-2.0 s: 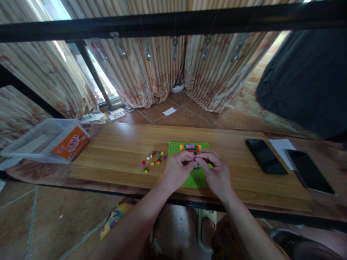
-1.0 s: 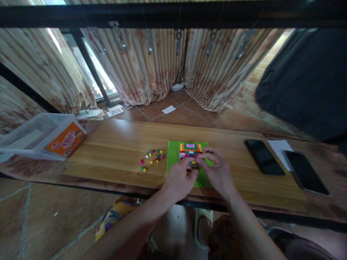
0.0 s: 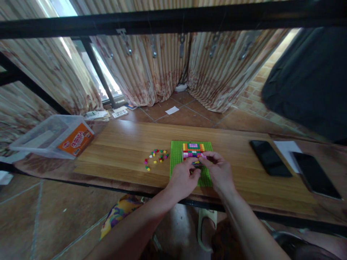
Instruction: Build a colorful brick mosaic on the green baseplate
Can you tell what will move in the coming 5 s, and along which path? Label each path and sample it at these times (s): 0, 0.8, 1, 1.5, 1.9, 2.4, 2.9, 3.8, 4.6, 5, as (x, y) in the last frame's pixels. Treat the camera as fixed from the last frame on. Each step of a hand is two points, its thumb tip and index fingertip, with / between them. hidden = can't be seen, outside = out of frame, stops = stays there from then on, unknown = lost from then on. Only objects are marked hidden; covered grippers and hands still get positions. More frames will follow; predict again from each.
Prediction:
small pink brick: (146, 160) hidden hidden hidden hidden hidden hidden hidden hidden (157, 146)
left hand: (198, 171)/(201, 161) (157, 144)/(159, 142) (157, 152)/(162, 149) (163, 153)/(167, 156) (162, 149)/(165, 149) (147, 158)/(154, 157) (146, 158)/(152, 156) (145, 157)/(150, 156) (146, 162)/(147, 162) (159, 148)/(158, 147)
right hand: (198, 156)/(202, 156) (203, 155)/(204, 155) (203, 156)/(204, 156) (205, 156)/(204, 157) (207, 154)/(208, 155) (205, 156)/(206, 156) (204, 156)/(205, 157) (205, 156)/(205, 157) (205, 156)/(205, 157) (209, 153)/(208, 153)

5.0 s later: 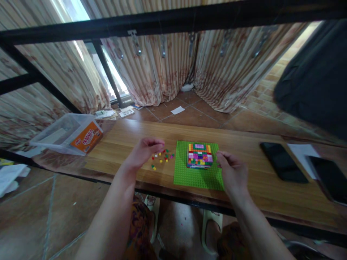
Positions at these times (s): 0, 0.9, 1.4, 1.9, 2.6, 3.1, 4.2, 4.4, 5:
small pink brick: (163, 145) (201, 154) hidden hidden hidden hidden hidden hidden hidden
small yellow brick: (160, 161) (160, 161) (160, 161) (160, 161) (160, 161) (160, 161) (187, 157) (194, 157) (201, 158)
left hand: (165, 148)/(165, 147) (203, 156)/(200, 153) (197, 168)/(203, 165) (201, 172)/(209, 166) (196, 166)/(200, 162) (150, 159)/(155, 162) (186, 160)/(188, 162) (194, 160)/(196, 162) (200, 158)/(201, 164)
right hand: (216, 154)/(215, 154) (209, 156)/(205, 154) (205, 159)/(202, 159) (205, 158)/(204, 158) (209, 156)/(212, 155) (215, 155)/(217, 156) (212, 154)/(212, 156) stops

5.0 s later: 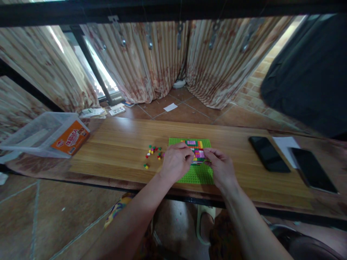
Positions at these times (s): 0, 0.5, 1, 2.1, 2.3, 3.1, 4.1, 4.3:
left hand: (193, 155)/(193, 161) (193, 155)/(193, 160) (193, 155)/(193, 160) (143, 154)/(145, 156) (144, 151)/(147, 155) (153, 151)/(155, 152) (159, 159)/(163, 161) (161, 158)/(164, 159)
right hand: (204, 150)/(204, 152) (196, 152)/(198, 147) (196, 152)/(199, 146) (200, 150)/(201, 147) stops

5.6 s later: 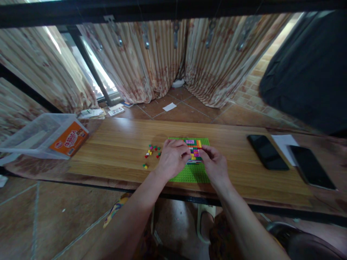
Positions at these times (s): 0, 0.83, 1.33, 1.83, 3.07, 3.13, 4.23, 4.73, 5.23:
small red brick: (146, 157) (146, 157) hidden hidden (157, 150) (162, 150) (187, 151) hidden hidden
left hand: (190, 154)/(190, 158) (189, 154)/(191, 158) (172, 145)/(178, 145) (144, 156)/(150, 154) (159, 153)/(165, 147) (165, 153)/(171, 148) (184, 155)/(192, 145) (184, 155)/(193, 145) (178, 152)/(185, 142)
right hand: (200, 149)/(199, 147) (193, 153)/(197, 144) (196, 150)/(199, 145) (190, 161)/(188, 141) (187, 160)/(191, 140) (187, 160)/(191, 140) (190, 159)/(193, 140) (191, 153)/(192, 138) (190, 151)/(192, 140)

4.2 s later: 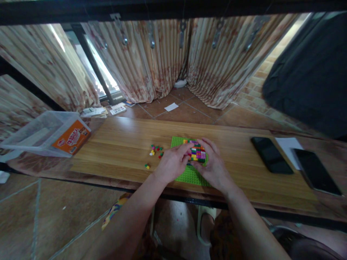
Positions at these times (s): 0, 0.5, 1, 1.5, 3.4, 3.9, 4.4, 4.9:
left hand: (186, 156)/(195, 146) (187, 156)/(196, 146) (181, 153)/(187, 143) (156, 159)/(159, 160) (187, 156)/(186, 156) (187, 156)/(187, 158) (148, 149)/(153, 148) (150, 148)/(154, 149)
right hand: (193, 160)/(196, 141) (193, 154)/(195, 139) (192, 152)/(195, 141) (198, 148)/(202, 140) unknown

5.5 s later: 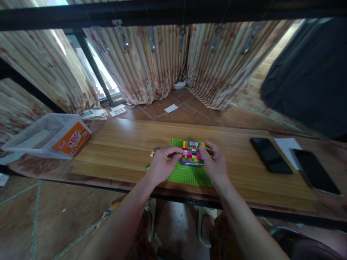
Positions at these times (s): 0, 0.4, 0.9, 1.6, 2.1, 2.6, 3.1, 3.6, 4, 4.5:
left hand: (180, 155)/(185, 155) (184, 154)/(189, 155) (188, 157)/(187, 154) (190, 156)/(184, 154) (158, 149)/(163, 146) (161, 157)/(165, 157) (180, 156)/(184, 157) (184, 156)/(186, 157) stops
right hand: (201, 146)/(202, 143) (201, 145)/(203, 143) (200, 146)/(202, 143) (191, 152)/(203, 141) (195, 150)/(202, 143) stops

